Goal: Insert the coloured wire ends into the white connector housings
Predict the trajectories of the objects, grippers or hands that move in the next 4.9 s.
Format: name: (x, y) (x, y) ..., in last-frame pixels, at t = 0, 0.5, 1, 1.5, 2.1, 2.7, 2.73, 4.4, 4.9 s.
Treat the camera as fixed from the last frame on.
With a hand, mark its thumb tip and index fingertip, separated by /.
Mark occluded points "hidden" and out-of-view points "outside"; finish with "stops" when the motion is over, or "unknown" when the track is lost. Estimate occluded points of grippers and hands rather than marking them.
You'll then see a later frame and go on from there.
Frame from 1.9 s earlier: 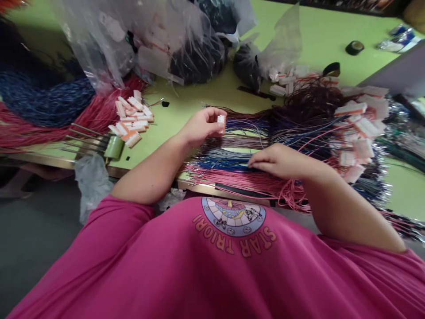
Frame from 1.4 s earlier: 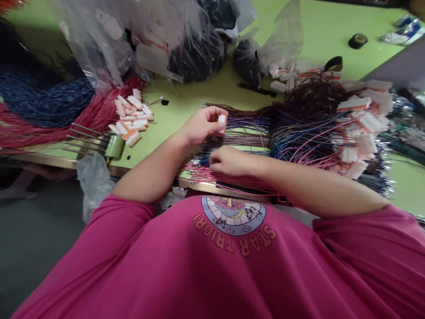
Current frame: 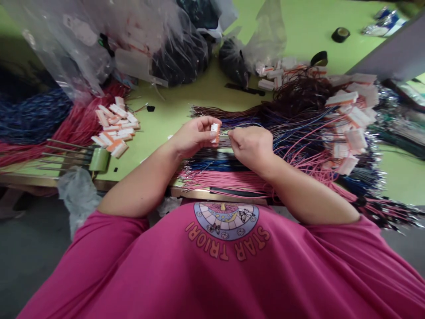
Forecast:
blue wire: (226, 132) (224, 134) (225, 137) (228, 120) (230, 122) hidden hidden hidden hidden
pink wire: hidden hidden hidden hidden (197, 190) (228, 142) (228, 142) hidden hidden
left hand: (220, 138)/(219, 124) (225, 140)/(220, 131) (223, 140)/(220, 130) (216, 130)/(216, 121) (218, 134)/(217, 123) (220, 138)/(220, 125) (220, 138)/(220, 125) (218, 158)/(227, 136) (138, 114)/(134, 109)
right hand: (231, 136)/(232, 142) (226, 141)/(224, 146) (230, 141)/(228, 143) (226, 192)/(228, 196) (206, 196)/(206, 199) (231, 143)/(229, 146) (231, 144)/(230, 146) unknown

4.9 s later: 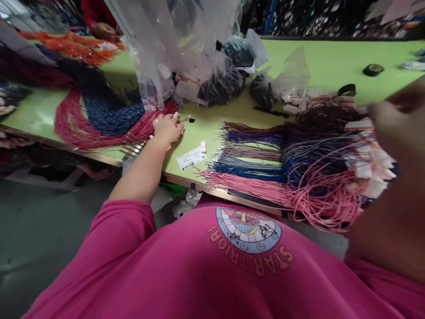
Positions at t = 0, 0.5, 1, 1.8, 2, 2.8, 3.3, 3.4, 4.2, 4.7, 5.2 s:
white and orange connector housing: hidden hidden hidden (232, 129) (230, 123) (239, 131) (238, 130) (238, 130) (240, 133) stops
handful of white and orange connector housings: (169, 127) (173, 134) (178, 142) stops
dark brown wire: hidden (255, 128) (260, 124) (270, 112) (263, 111) (248, 126) (246, 129) stops

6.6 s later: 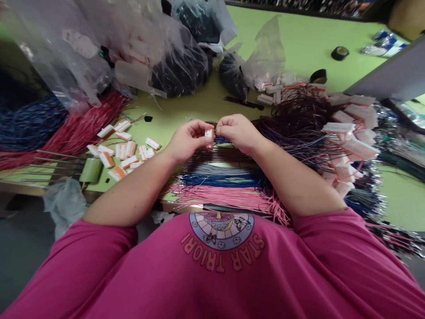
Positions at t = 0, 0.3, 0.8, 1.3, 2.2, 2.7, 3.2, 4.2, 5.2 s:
white and orange connector housing: (209, 135) (211, 137) (196, 121) (196, 120) (210, 140) (212, 144) (214, 146) (198, 125) (199, 126)
dark brown wire: (216, 131) (217, 133) (216, 114) (215, 115) hidden hidden hidden hidden hidden
dark blue-purple wire: hidden hidden hidden (235, 135) (221, 140) (224, 139) (222, 143) (223, 119) hidden
left hand: (214, 142)/(212, 132) (216, 143)/(212, 133) (202, 125)/(197, 115) (200, 123)/(195, 112) (214, 144)/(212, 131) (216, 147)/(214, 135) (219, 151)/(215, 140) (204, 130)/(201, 120) (203, 130)/(200, 120)
right hand: (217, 133)/(217, 136) (217, 134)/(216, 137) (235, 123)/(230, 125) (240, 136)/(235, 135) (221, 144)/(217, 148) (226, 140)/(224, 143) (223, 145)/(223, 148) (237, 129)/(229, 127) (242, 149)/(237, 151)

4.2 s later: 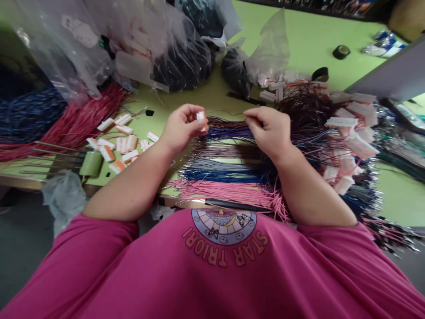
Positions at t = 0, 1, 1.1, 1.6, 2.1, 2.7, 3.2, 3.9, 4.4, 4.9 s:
white and orange connector housing: (201, 120) (202, 121) (202, 121) (204, 132) (214, 138) (214, 138) (215, 140) (204, 127) (206, 127) (207, 129)
brown and white wire: hidden hidden (230, 149) (238, 135) (227, 138) (226, 138) (223, 140) (220, 139) (223, 139) (224, 140)
left hand: (207, 125)/(204, 115) (206, 125)/(202, 114) (207, 126)/(203, 115) (209, 137)/(206, 127) (219, 140)/(216, 129) (219, 143)/(216, 130) (223, 145)/(216, 133) (211, 133)/(207, 122) stops
right hand: (240, 124)/(231, 123) (244, 144)/(239, 146) (235, 150)/(230, 153) (247, 141)/(242, 144) (229, 139)/(222, 143) (230, 137)/(226, 141) (226, 140)/(221, 145) (226, 142)/(222, 143) (229, 165)/(224, 167) (223, 160)/(220, 163)

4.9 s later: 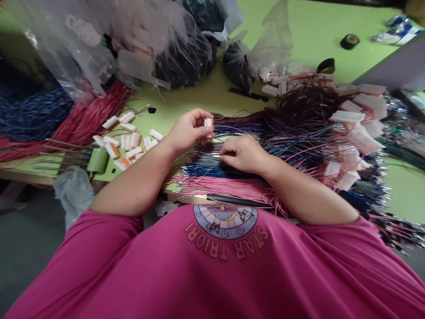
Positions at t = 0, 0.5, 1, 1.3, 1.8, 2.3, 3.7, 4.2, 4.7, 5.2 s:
white and orange connector housing: (209, 125) (212, 132) (214, 134) (216, 134) (217, 139) (217, 136) (216, 136) (216, 137) (216, 138) (218, 141)
grey wire: (219, 157) (223, 145) (224, 136) (226, 137) (225, 139) (223, 138) hidden hidden hidden hidden
blue wire: hidden hidden hidden hidden hidden hidden (201, 201) (226, 144) stops
left hand: (213, 130)/(211, 119) (217, 135)/(215, 123) (219, 138)/(218, 126) (223, 141)/(218, 128) (223, 144)/(219, 132) (223, 144)/(220, 130) (219, 141)/(220, 128) (220, 143)/(220, 129) (221, 144)/(220, 130) (221, 151)/(219, 134)
right hand: (225, 155)/(222, 159) (227, 149)/(220, 151) (229, 140)/(227, 144) (229, 140)/(229, 147) (226, 141)/(226, 150) (225, 140)/(223, 146) (214, 197)/(206, 200) (231, 146)/(228, 150) (231, 147)/(229, 157) (233, 150)/(229, 157)

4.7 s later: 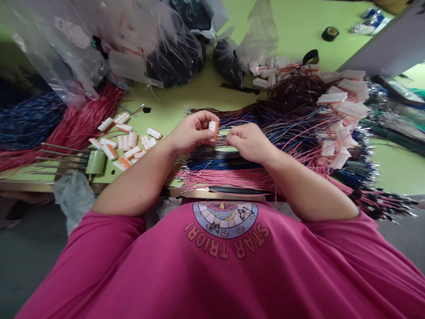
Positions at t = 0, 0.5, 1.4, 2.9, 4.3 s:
white and orange connector housing: (213, 130) (215, 133) (208, 120) (212, 125) (214, 130)
pink wire: hidden hidden hidden (209, 167) (223, 138)
left hand: (218, 135)/(216, 122) (220, 142)/(216, 126) (211, 125)/(210, 113) (216, 130)/(214, 119) (218, 133)/(217, 120)
right hand: (229, 138)/(227, 147) (230, 140)/(227, 148) (235, 177)/(238, 180) (217, 171)/(216, 174) (228, 140)/(222, 140)

